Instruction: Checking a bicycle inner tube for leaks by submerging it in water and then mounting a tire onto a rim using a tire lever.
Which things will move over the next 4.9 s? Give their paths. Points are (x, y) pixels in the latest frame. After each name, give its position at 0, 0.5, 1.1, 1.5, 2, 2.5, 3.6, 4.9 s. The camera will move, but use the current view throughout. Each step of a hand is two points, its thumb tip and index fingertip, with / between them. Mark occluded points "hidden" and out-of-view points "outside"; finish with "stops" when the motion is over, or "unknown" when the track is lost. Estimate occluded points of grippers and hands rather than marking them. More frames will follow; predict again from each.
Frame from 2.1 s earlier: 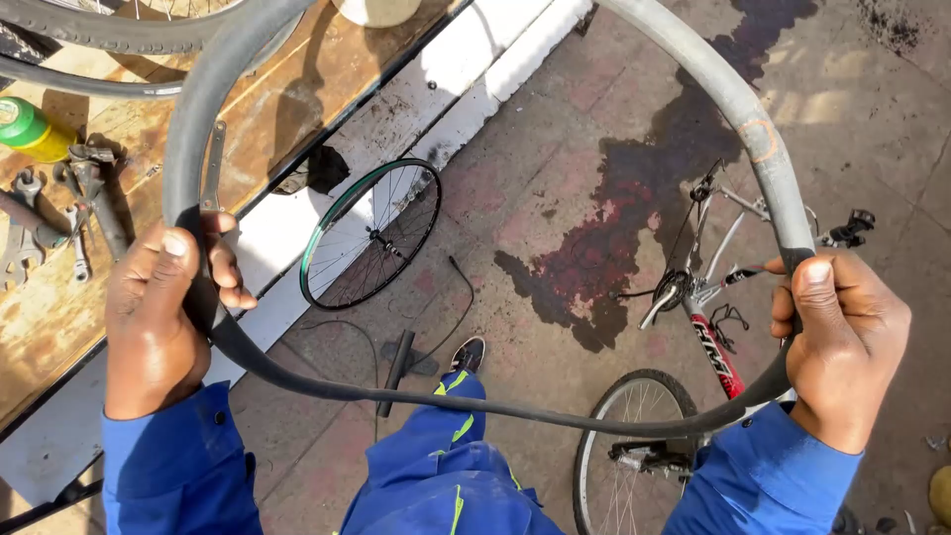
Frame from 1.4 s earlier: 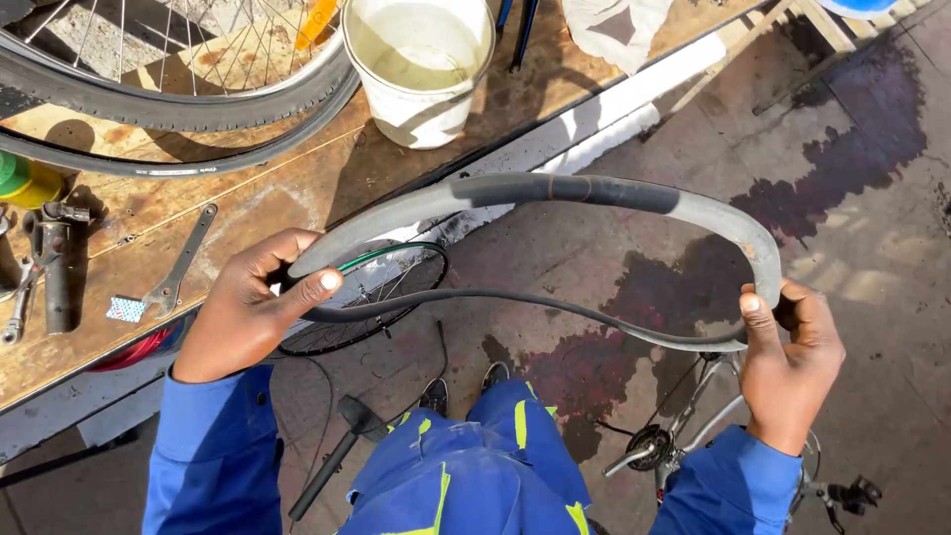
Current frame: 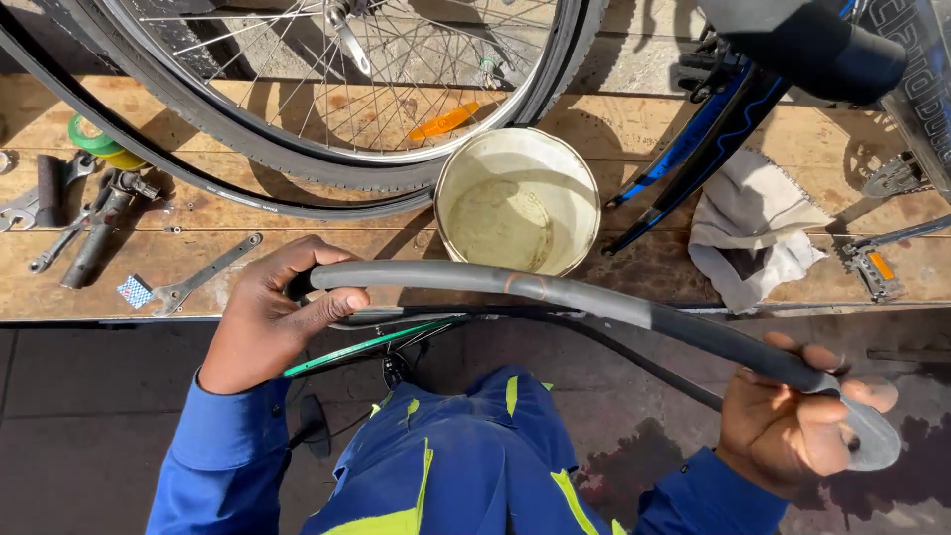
black rubber bicycle inner tube: (550, 291) (565, 173) (598, 168) (585, 184) (535, 194) (541, 204) (526, 208) (531, 202)
left hand: (360, 296)/(363, 277) (419, 245)/(412, 230) (439, 227)/(416, 181) (463, 231)/(461, 223) (466, 229)/(459, 225) (466, 222)/(464, 218) (469, 220)/(462, 214) (474, 213)/(455, 189)
right hand: (827, 406)/(860, 388) (817, 231)/(833, 226) (812, 174)/(823, 185) (681, 179)/(682, 178) (585, 192)/(586, 192) (570, 189)/(573, 191) stops

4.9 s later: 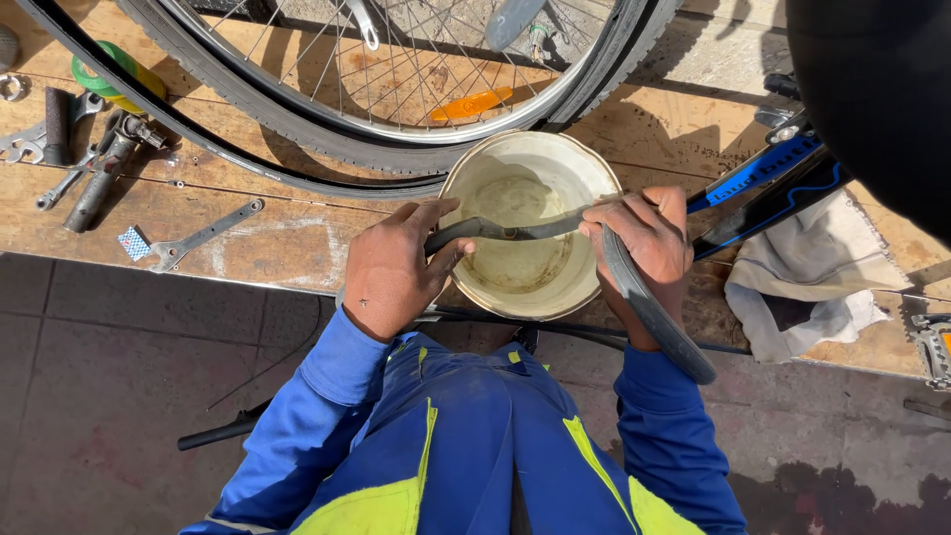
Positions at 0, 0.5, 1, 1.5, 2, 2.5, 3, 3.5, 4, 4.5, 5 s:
black rubber bicycle inner tube: (535, 232) (587, 217) (609, 246) (542, 200) (537, 244) (541, 234) (543, 233) (541, 230) (544, 231) stops
left hand: (467, 237)/(452, 203) (414, 257)/(429, 224) (376, 307)/(378, 299) (256, 307)/(260, 266) (349, 293)/(361, 234) (404, 254)/(401, 212) (405, 248)/(398, 206) (408, 238)/(401, 200) (409, 232)/(406, 192) (410, 231)/(403, 192) (423, 216)/(411, 181)
right hand: (580, 220)/(588, 225) (786, 278)/(826, 200) (930, 280)/(897, 255) (816, 272)/(826, 270) (619, 231)/(631, 226) (588, 215)/(601, 212) (586, 214)/(597, 213) (583, 214)/(597, 210) (584, 214)/(596, 214) (584, 219)/(597, 214) (597, 225)/(608, 213)

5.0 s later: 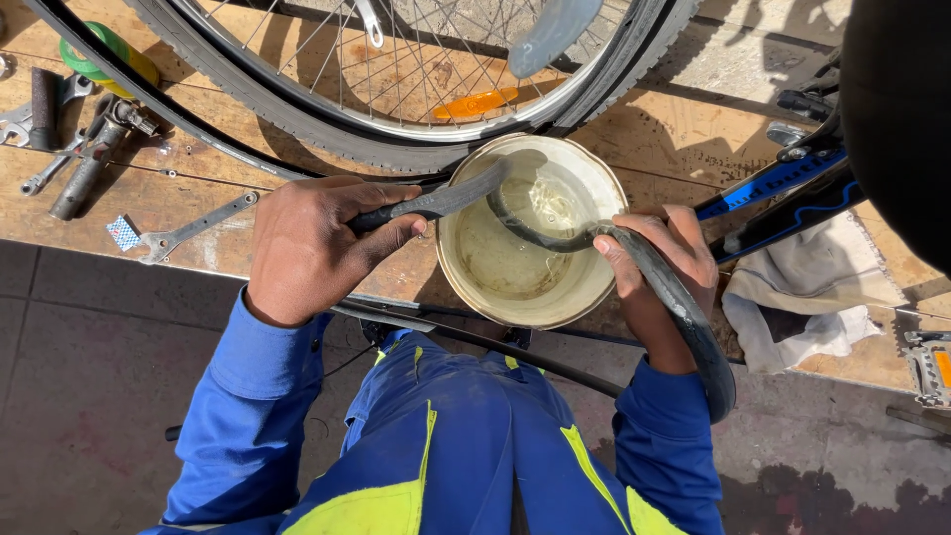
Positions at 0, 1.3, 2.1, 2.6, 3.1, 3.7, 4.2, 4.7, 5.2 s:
black rubber bicycle inner tube: (553, 244) (595, 256) (603, 243) (590, 245) (585, 245) (593, 247) (592, 247) (591, 247) (584, 242)
left hand: (425, 224)/(413, 186) (529, 192)/(524, 175) (483, 173)/(506, 167) (481, 181)/(451, 165) (478, 183)/(449, 163) (475, 183)/(446, 164) (476, 181)/(448, 162) (475, 181)/(447, 162) (415, 214)/(424, 220)
right hand: (602, 237)/(613, 225) (644, 250)/(661, 229) (627, 241)/(646, 222) (620, 243)/(642, 223) (609, 248)/(630, 228) (601, 253)/(621, 234) (598, 251)/(618, 232) stops

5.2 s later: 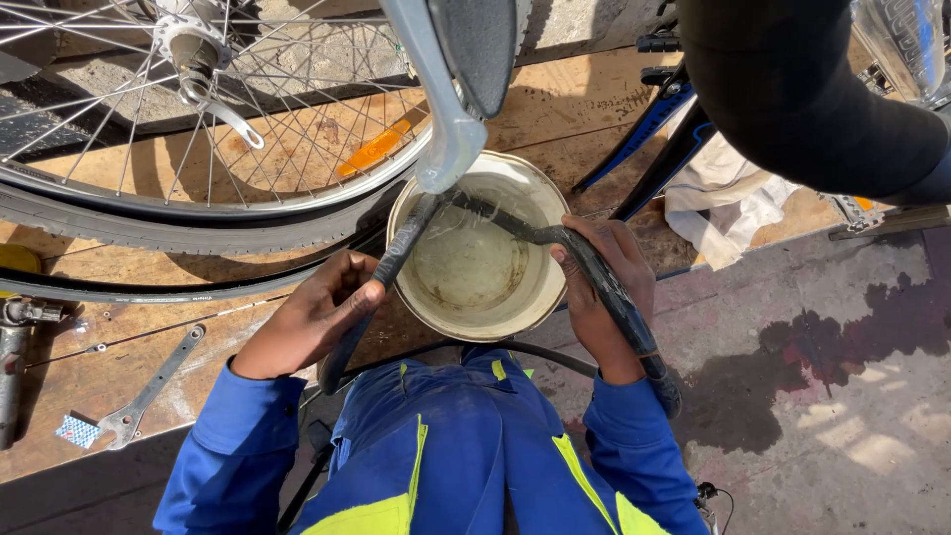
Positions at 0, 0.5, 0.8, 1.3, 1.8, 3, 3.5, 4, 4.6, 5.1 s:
black rubber bicycle inner tube: (541, 235) (557, 241) (574, 271) (538, 269) (551, 265) (536, 266) (549, 279) (534, 296) (561, 329) (537, 269)
left hand: (378, 279)/(387, 278) (347, 244)/(358, 215) (440, 196)/(420, 196) (447, 195)/(448, 192) (443, 205)/(449, 186) (341, 289)/(356, 258) (386, 319)/(398, 296) (453, 342)/(450, 324) (435, 302)/(453, 274) (443, 245)/(424, 258)
right hand: (556, 241)/(560, 218) (668, 256)/(671, 232) (771, 278)/(783, 240) (564, 245)/(579, 214) (588, 214)/(596, 195) (599, 240)/(613, 225) (607, 237)/(629, 257) (557, 241)/(608, 286) (619, 272)/(645, 310) (563, 216)/(587, 191)

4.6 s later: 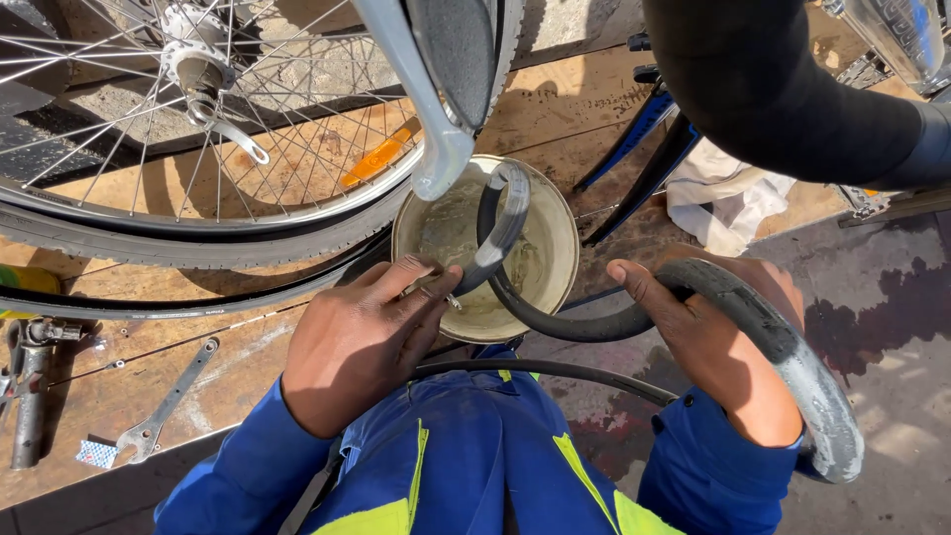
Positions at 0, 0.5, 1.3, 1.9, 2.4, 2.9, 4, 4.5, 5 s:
black rubber bicycle inner tube: (565, 327) (539, 269) (527, 276) (527, 276) (528, 275) (575, 244) (526, 250) (475, 266) (531, 317)
left hand: (438, 305)/(455, 276) (446, 249)/(427, 263) (433, 252)/(431, 258) (430, 251)/(430, 258) (441, 254)/(432, 253) (429, 248)/(430, 259) (446, 330)/(445, 300) (326, 294)/(323, 255) (348, 272)/(366, 249)
right hand: (620, 267)/(648, 305) (560, 215)/(583, 189) (533, 243)/(548, 209) (534, 248)/(546, 215) (540, 248)/(554, 223) (715, 198)/(718, 173) (555, 198)/(557, 199) (497, 250)/(502, 229) (494, 274)/(493, 251)

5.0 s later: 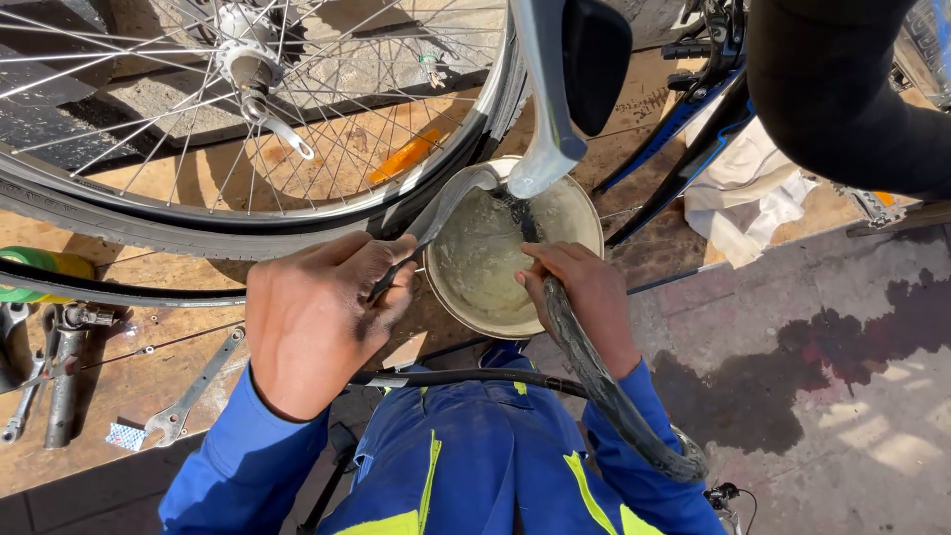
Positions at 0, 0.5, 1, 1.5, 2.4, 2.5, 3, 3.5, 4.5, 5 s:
black rubber bicycle inner tube: (562, 315) (551, 308) (566, 305) (570, 302) (584, 275) (581, 272) (553, 257) (566, 255) (583, 288) (557, 294)
left hand: (391, 267)/(410, 245) (462, 266)/(447, 274) (486, 245)/(479, 240) (468, 242)/(460, 233) (463, 224)/(455, 240) (457, 221)/(450, 242) (432, 214)/(444, 168) (327, 332)/(360, 317) (487, 207)/(488, 181) (501, 209)/(495, 214)
right hand: (522, 273)/(521, 251) (590, 261)/(579, 234) (639, 247)/(634, 221) (633, 256)/(644, 222) (820, 224)/(859, 214) (709, 238)/(732, 220) (570, 256)/(579, 248) (595, 255)/(599, 250) (656, 233)/(675, 221) (572, 271)/(597, 251)

